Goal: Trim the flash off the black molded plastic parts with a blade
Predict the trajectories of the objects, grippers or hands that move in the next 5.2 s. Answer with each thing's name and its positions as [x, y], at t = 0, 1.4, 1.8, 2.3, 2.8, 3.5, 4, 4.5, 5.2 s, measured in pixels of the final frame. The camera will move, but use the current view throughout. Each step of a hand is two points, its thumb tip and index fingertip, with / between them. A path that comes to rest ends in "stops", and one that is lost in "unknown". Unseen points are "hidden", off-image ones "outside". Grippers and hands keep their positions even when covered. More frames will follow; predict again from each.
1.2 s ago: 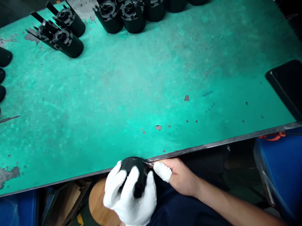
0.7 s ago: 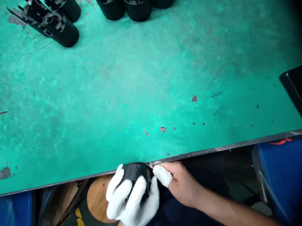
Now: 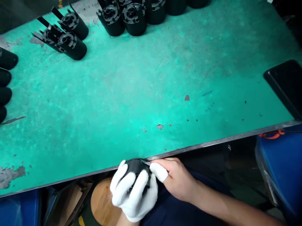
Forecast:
black round molded plastic part: [136, 174] [12, 74] [24, 68] [36, 62] [47, 57] stops
black round molded plastic part: hidden hidden hidden outside [168, 30] [138, 135] [129, 137] outside outside
black round molded plastic part: hidden hidden hidden outside [161, 39] [154, 114] [154, 114] [154, 114] [159, 121]
thin metal trimming blade: [147, 163] hidden hidden hidden hidden [185, 111] [186, 114] [188, 114] [176, 131]
left hand: [149, 170]/[147, 176] [13, 60]/outside unknown

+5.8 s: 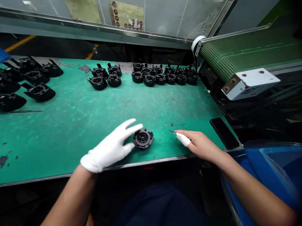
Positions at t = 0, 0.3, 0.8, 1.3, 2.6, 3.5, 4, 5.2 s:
black round molded plastic part: [143, 139] [144, 138] [145, 142] [124, 140] [139, 150] [141, 149] stops
thin metal trimming blade: [173, 132] [157, 136] [175, 114] [135, 145] [146, 150] stops
left hand: [135, 144]/[142, 126] [152, 148]/[135, 123] [146, 152]/[143, 125] [129, 149]/[116, 126] [148, 156]/[134, 136] [150, 155]/[135, 136] [150, 156]/[137, 136] [146, 163]/[140, 134]
right hand: [185, 140]/[175, 134] [167, 140]/[159, 135] [183, 119]/[175, 114] [153, 149]/[141, 141] [165, 153]/[152, 146] [163, 156]/[154, 146] [163, 154]/[153, 148] [156, 154]/[152, 150]

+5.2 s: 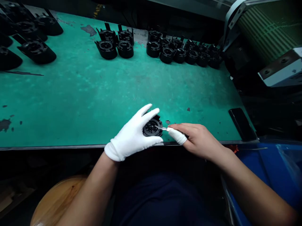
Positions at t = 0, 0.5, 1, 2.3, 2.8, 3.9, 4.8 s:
black round molded plastic part: [152, 127] [153, 126] [154, 127] [154, 127] [154, 127] [154, 126] [159, 124]
thin metal trimming blade: [163, 128] [158, 124] [160, 122] [161, 128] [166, 122] [164, 128] [169, 121]
left hand: [162, 141]/[157, 111] [165, 135]/[148, 108] [166, 135]/[148, 109] [166, 137]/[148, 109] [167, 137]/[151, 111] [165, 135]/[152, 111] [170, 140]/[147, 112]
right hand: [174, 134]/[167, 130] [172, 130]/[163, 124] [175, 126]/[167, 122] [181, 134]/[172, 133] [177, 126]/[172, 127] [183, 134]/[173, 133] [184, 128]/[171, 122]

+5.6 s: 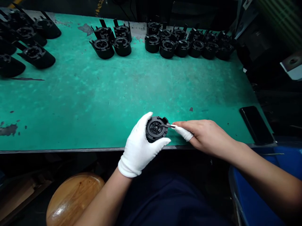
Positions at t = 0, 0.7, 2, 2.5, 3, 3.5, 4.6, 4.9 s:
thin metal trimming blade: [169, 126] [169, 130] [171, 127] [170, 132] [172, 132] [167, 129] [174, 131] [172, 130]
left hand: [168, 140]/[151, 114] [169, 139]/[152, 116] [168, 138]/[155, 115] [170, 139]/[155, 117] [171, 139]/[153, 120] [171, 139]/[154, 120] [172, 140]/[156, 122] [163, 140]/[156, 112]
right hand: [185, 132]/[172, 126] [186, 141]/[172, 133] [188, 136]/[174, 127] [187, 141]/[174, 133] [182, 139]/[171, 132] [185, 135]/[173, 127] [186, 138]/[178, 131] [182, 133]/[174, 128]

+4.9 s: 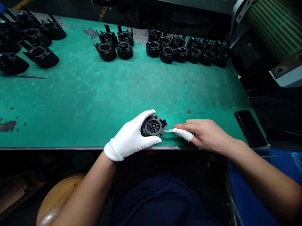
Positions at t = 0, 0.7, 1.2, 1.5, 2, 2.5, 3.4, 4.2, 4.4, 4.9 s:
black round molded plastic part: [153, 127] [155, 128] [155, 132] [156, 131] [156, 131] [143, 126] [150, 129] stops
thin metal trimming blade: [170, 131] [171, 129] [167, 140] [165, 140] [165, 139] [174, 127] [160, 127] stops
left hand: [161, 140]/[155, 113] [166, 141]/[154, 116] [168, 140]/[151, 119] [168, 141]/[152, 119] [168, 142]/[151, 118] [139, 128]/[132, 105] [158, 135]/[145, 111] [160, 133]/[146, 113] stops
right hand: [180, 134]/[172, 129] [183, 137]/[174, 133] [186, 149]/[169, 138] [186, 151]/[168, 141] [184, 148]/[167, 141] [186, 137]/[176, 130] [174, 130]/[164, 125] stops

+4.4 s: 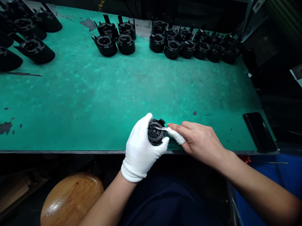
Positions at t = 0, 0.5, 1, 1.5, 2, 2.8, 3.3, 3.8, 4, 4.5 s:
black round molded plastic part: [156, 132] [156, 132] [157, 132] [155, 134] [154, 134] [156, 134] [157, 133] [153, 133] [151, 133] [149, 133]
thin metal trimming blade: [163, 129] [163, 128] [164, 125] [169, 135] [168, 134] [168, 135] [164, 137] [169, 135] [159, 149] [155, 158]
left hand: [165, 137]/[151, 115] [165, 138]/[151, 116] [164, 135]/[151, 116] [165, 141]/[156, 116] [164, 143]/[158, 116] [163, 144]/[162, 117] [162, 146]/[164, 119] [165, 141]/[150, 115] [163, 141]/[143, 118] [164, 143]/[137, 120]
right hand: [181, 134]/[169, 125] [180, 135]/[169, 126] [181, 133]/[170, 125] [187, 145]/[171, 137] [187, 143]/[171, 138] [185, 144]/[170, 140] [188, 143]/[172, 140] [177, 149]/[171, 150] [167, 158]/[161, 165] [157, 165]/[152, 173]

